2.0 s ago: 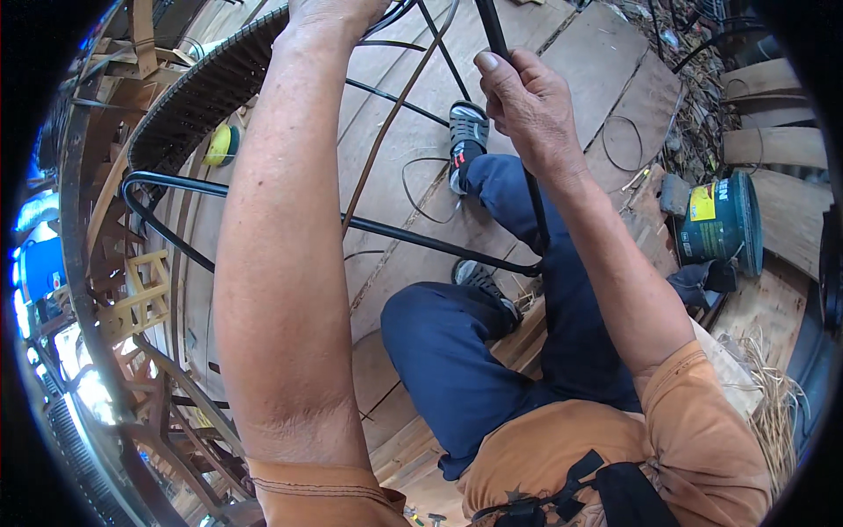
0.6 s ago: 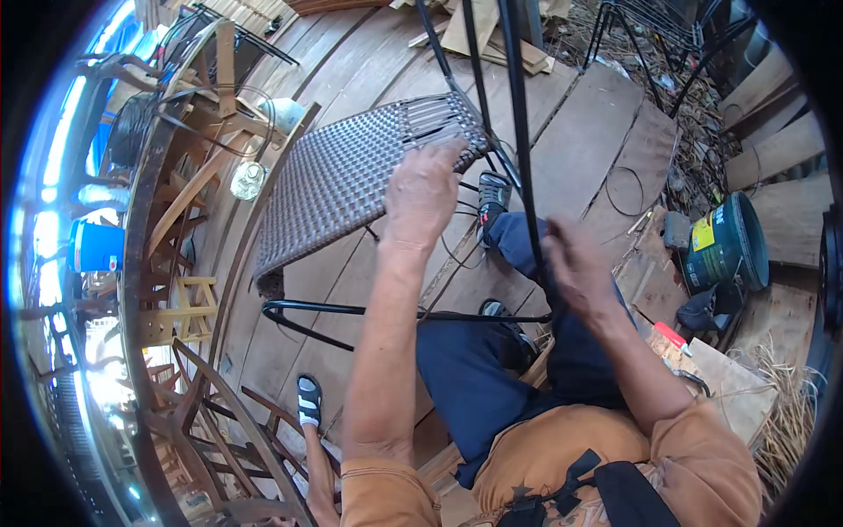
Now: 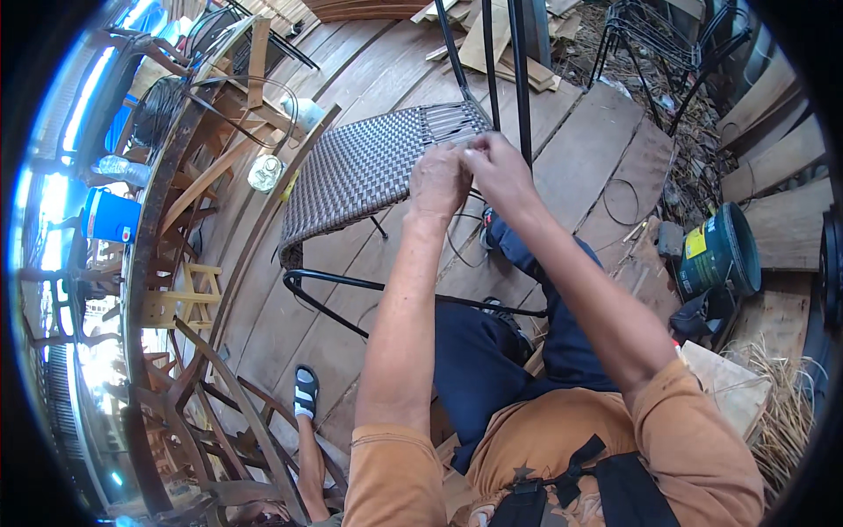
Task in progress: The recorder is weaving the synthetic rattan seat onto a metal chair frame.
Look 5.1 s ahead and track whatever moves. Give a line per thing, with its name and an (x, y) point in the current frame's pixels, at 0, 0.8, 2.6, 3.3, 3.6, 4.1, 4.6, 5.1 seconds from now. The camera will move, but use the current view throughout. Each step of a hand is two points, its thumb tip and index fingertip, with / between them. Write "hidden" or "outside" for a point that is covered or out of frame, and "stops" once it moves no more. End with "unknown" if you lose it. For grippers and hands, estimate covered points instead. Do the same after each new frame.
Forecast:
black metal chair with woven seat: (375, 165) (370, 163) (383, 154) (385, 159) (391, 154) (388, 154) (386, 165) (386, 163)
long brown rattan strand: (458, 231) (519, 211) (521, 189) (546, 230) (545, 215) (502, 176) (493, 201) (471, 204)
left hand: (467, 162)/(467, 155) (469, 159)/(466, 148) (539, 215)/(537, 218) (533, 223)/(531, 222) (531, 204)/(540, 198) (525, 208)/(530, 201) (532, 232)/(524, 229) (484, 221)/(479, 213)
right hand: (478, 152)/(478, 147) (545, 237)/(549, 253) (791, 283)/(789, 281) (562, 230)/(560, 238) (564, 237)/(565, 235) (550, 252)/(547, 246) (550, 287)/(548, 280) (558, 283)/(554, 278)

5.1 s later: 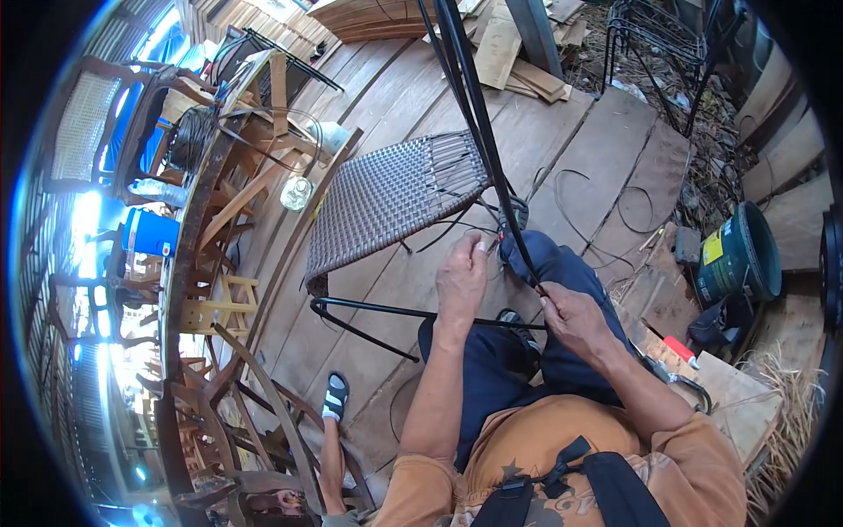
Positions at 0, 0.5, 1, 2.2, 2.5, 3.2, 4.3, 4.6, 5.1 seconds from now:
black metal chair with woven seat: (395, 195) (394, 195) (396, 196) (394, 201) (394, 201) (388, 196) (369, 205) stops
long brown rattan strand: (474, 227) (472, 227) (477, 229) (401, 298) (402, 299) (461, 285) (456, 263) (444, 271) (455, 262)
left hand: (480, 244)/(477, 236) (479, 243)/(478, 235) (487, 246)/(485, 238) (360, 324)/(376, 324) (356, 324)/(371, 326) (420, 285)/(433, 286) (414, 293)/(420, 289) (413, 294)/(426, 291) (414, 291)/(428, 291)
right hand: (546, 299)/(544, 294) (548, 301)/(546, 292) (549, 299)/(547, 291) (434, 314)/(441, 321) (418, 282)/(419, 281) (435, 294)/(439, 287) (413, 256)/(395, 230) (433, 266)/(434, 262) (455, 266)/(450, 252)

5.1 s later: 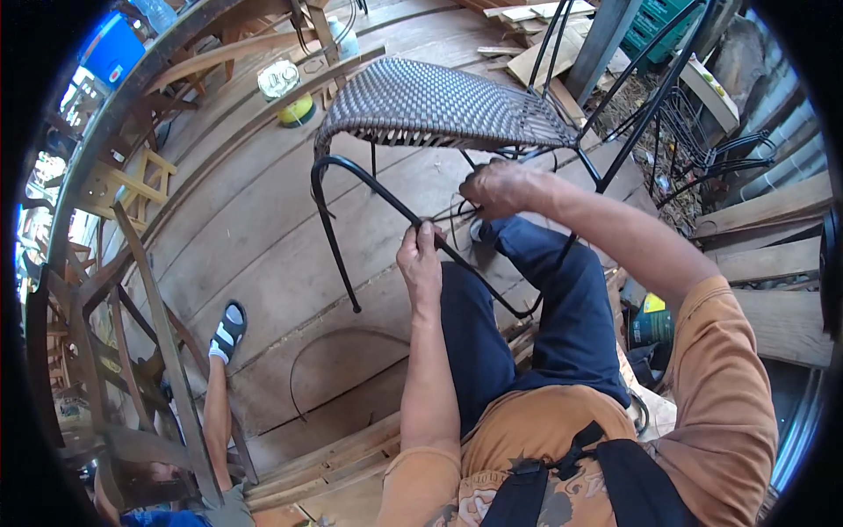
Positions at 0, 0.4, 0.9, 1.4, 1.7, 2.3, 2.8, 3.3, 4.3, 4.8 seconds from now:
black metal chair with woven seat: (441, 108) (427, 116) (438, 107) (445, 111) (461, 110) (465, 116) (444, 74) (450, 62) (476, 65) (457, 62)
long brown rattan strand: (450, 216) (455, 219) (408, 267) (376, 286) (380, 277) (409, 117) stops
left hand: (424, 225)/(435, 232) (427, 225)/(437, 227) (427, 222)/(436, 220) (423, 224)/(430, 221) (394, 225)/(416, 219) (431, 217)/(435, 223) (430, 145)/(435, 154) (462, 165)/(448, 191) (523, 95)/(520, 97) (531, 94)/(530, 94)
right hand: (480, 216)/(478, 200) (471, 216)/(472, 202) (270, 377)/(263, 391) (209, 499)/(235, 516) (317, 525)/(309, 518) (596, 189)/(592, 180) (569, 114)/(566, 119) (563, 102)/(563, 106) (567, 110)/(562, 111) (573, 110)/(568, 110)

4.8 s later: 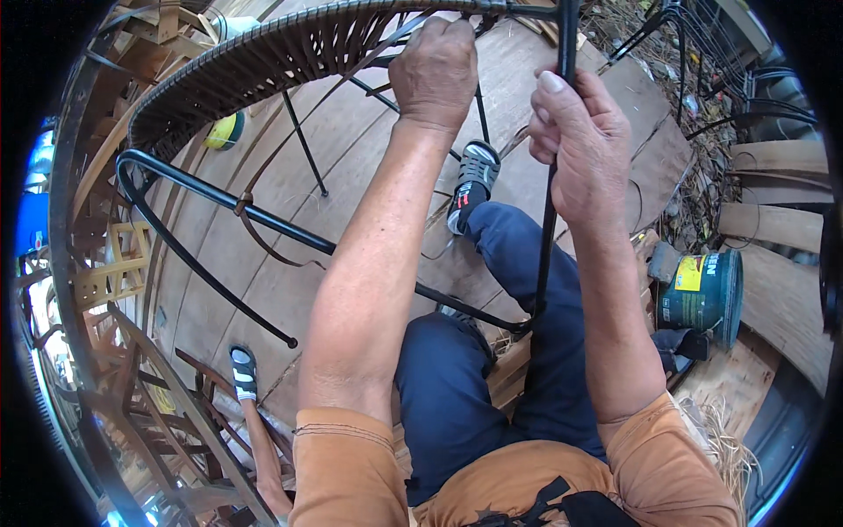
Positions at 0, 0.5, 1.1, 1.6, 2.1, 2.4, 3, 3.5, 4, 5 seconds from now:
black metal chair with woven seat: (290, 55) (286, 64) (306, 59) (328, 70) (321, 82) (308, 86) (319, 97) (302, 111) (303, 112) (286, 118)
brown rattan weaving strand: (395, 40) (415, 39) (426, 52) (397, 120) (381, 130) (404, 118) (494, 108) (479, 115) (490, 158) (483, 111)
left hand: (466, 38)/(465, 39) (484, 39)/(478, 36) (495, 45)/(492, 43) (471, 91)/(474, 88) (463, 103)/(467, 97) (498, 100)/(486, 92) (495, 109)/(498, 110) (489, 126)/(494, 124) (480, 187)/(501, 178) (494, 111)/(475, 100)
right hand: (545, 77)/(536, 71) (567, 86)/(558, 83) (566, 113)/(558, 115) (536, 186)/(533, 187) (524, 202)/(520, 203) (528, 189)/(527, 188) (531, 204)/(527, 205) (525, 225)/(521, 220) (590, 188)/(540, 198) (574, 181)/(531, 208)

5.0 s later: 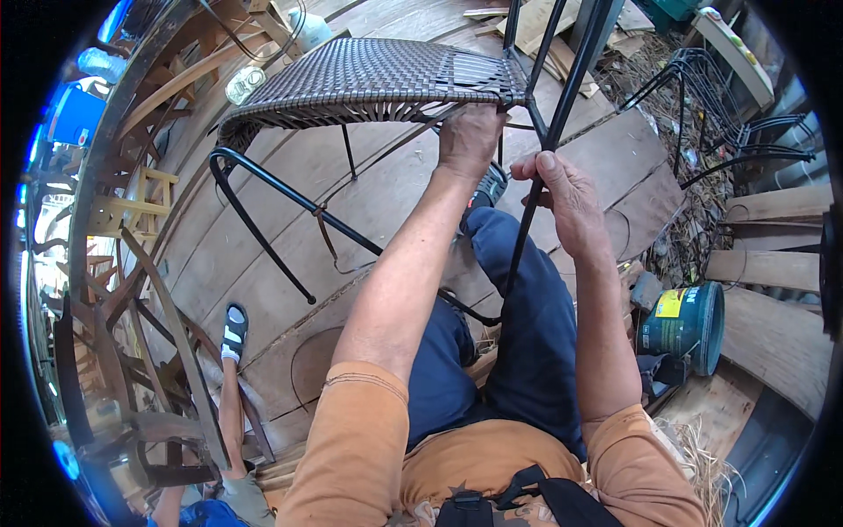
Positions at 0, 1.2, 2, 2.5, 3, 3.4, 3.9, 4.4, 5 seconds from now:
black metal chair with woven seat: (382, 82) (394, 76) (361, 87) (373, 94) (499, 95) (347, 86) (399, 54) (348, 64) (339, 102)
brown rattan weaving strand: (501, 119) (510, 108) (484, 103) (362, 181) hidden hidden hidden hidden hidden
left hand: (508, 120)/(496, 110) (516, 111)/(510, 109) (461, 91)/(431, 100) outside unknown
right hand: (550, 150)/(523, 172) (520, 138)/(526, 153) (553, 152)/(536, 148) (554, 164)/(537, 153) (527, 187)/(533, 159) (519, 206)/(512, 194) (669, 169)/(656, 154) unknown

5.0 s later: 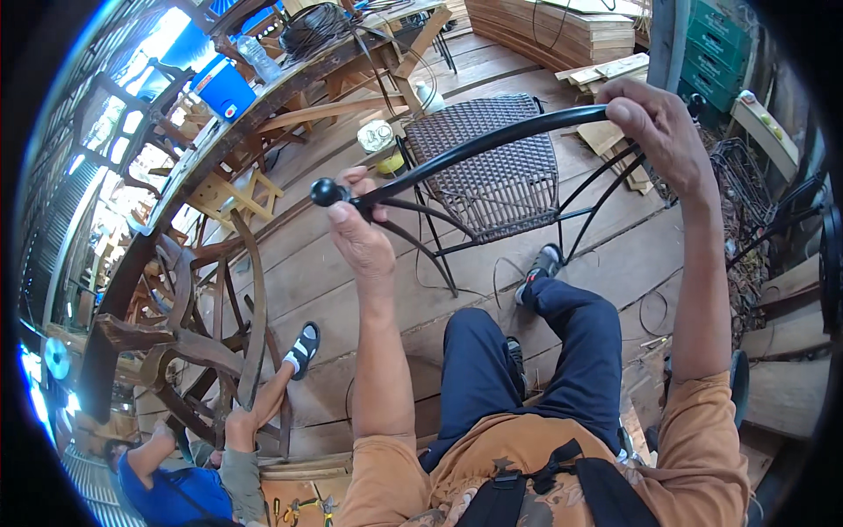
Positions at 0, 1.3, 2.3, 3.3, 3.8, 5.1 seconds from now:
black metal chair with woven seat: (487, 169) (501, 161) (463, 210) stops
left hand: (324, 211)/(360, 173) (291, 173)/(322, 165) (502, 501)/(506, 491) (537, 463)/(535, 449) (522, 453)/(520, 444) (519, 453)/(518, 441)
right hand: (614, 96)/(608, 111) (648, 47)/(638, 61) (563, 467)/(553, 460) (555, 455)/(548, 447) (539, 437)/(526, 436) (547, 427)/(537, 430)

